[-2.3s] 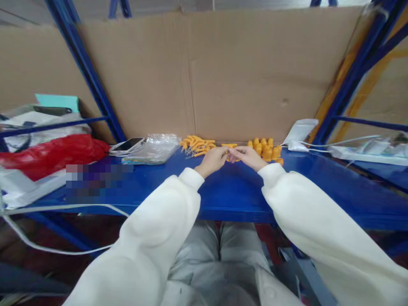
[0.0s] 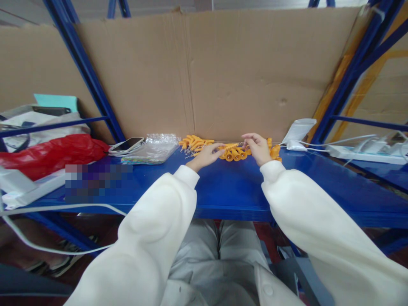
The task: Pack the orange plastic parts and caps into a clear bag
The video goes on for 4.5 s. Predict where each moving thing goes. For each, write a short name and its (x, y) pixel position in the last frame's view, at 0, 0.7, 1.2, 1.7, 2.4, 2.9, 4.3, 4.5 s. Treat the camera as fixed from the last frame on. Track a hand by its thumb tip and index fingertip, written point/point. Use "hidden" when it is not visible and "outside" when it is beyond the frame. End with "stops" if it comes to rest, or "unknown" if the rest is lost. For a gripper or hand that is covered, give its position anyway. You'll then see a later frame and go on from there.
orange plastic stem with metal screw tip: (227, 147) (213, 140) (210, 145) (212, 146) (214, 149) (215, 150) (219, 153) (220, 153)
small orange plastic end piece: hidden hidden (268, 166) (262, 165) (245, 162) (251, 152) (234, 152) (234, 153)
left hand: (222, 152)/(226, 147) (209, 147)/(208, 139) (208, 150)/(208, 142) (210, 151)/(210, 143) (210, 153)/(212, 146) (210, 154)/(213, 148) (213, 158)/(216, 151) (214, 158)/(217, 152)
right hand: (243, 139)/(241, 138) (254, 139)/(257, 140) unknown

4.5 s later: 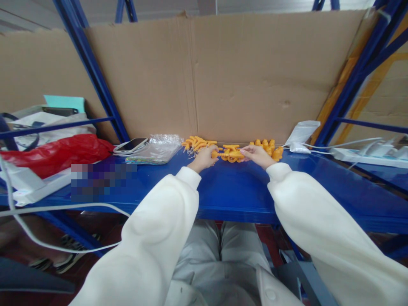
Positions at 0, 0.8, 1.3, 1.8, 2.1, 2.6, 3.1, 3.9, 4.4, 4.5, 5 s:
right hand: (233, 149)/(237, 152) (234, 148)/(241, 157) (236, 147)/(238, 153) (238, 145)/(238, 159) (234, 153)/(236, 154) (232, 151)/(237, 154) (235, 147)/(238, 159) (233, 158)/(234, 152) (232, 153)/(236, 158) (232, 151)/(236, 158) (243, 143)/(240, 151)

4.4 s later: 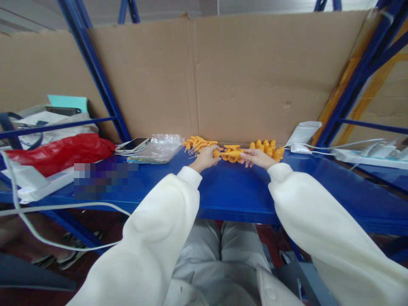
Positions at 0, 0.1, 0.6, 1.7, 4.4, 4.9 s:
clear bag with colorful header: hidden hidden hidden hidden (167, 136) (204, 126)
left hand: (219, 159)/(221, 153) (219, 159)/(221, 153) (217, 158)/(220, 152) (226, 143)/(232, 139) (171, 148)/(172, 140) (201, 139)/(207, 131)
right hand: (233, 153)/(237, 158) (233, 151)/(237, 158) (244, 143)/(241, 152) (246, 155)/(242, 158) (233, 156)/(237, 146) (238, 152)/(239, 142)

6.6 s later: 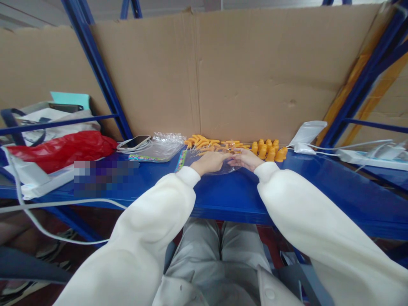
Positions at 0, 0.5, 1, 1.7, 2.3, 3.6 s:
clear bag with colorful header: (209, 160) (205, 158) (197, 159) (200, 160) (199, 159) (192, 158)
left hand: (220, 161)/(231, 158) (223, 158)/(228, 157) (212, 158)/(216, 161) (213, 160)/(216, 163) (213, 159)/(217, 162) (212, 156)/(215, 158)
right hand: (227, 158)/(227, 149) (225, 160)/(224, 153) (251, 148)/(248, 143) (237, 154)/(235, 148) (238, 149)/(238, 146) (236, 150)/(236, 145)

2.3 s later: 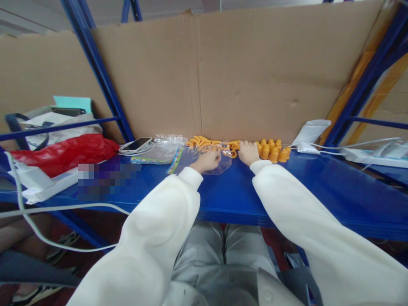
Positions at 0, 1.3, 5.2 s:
assembled orange plastic stem with cup end: hidden (230, 151) (198, 165)
right hand: (240, 150)/(240, 146) (238, 151)/(238, 146) (206, 168)/(207, 163)

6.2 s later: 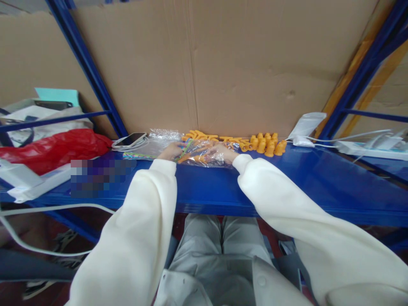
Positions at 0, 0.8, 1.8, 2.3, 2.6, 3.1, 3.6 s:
assembled orange plastic stem with cup end: (194, 158) (197, 157) (196, 164) stops
assembled orange plastic stem with cup end: hidden hidden hidden (229, 139) (229, 139) (229, 140) (242, 125)
right hand: (199, 159)/(202, 158) (203, 160)/(206, 159) (203, 161)/(201, 159) (234, 142)/(230, 140) (226, 148)/(227, 146) (238, 143)/(238, 140) (250, 121)/(251, 118)

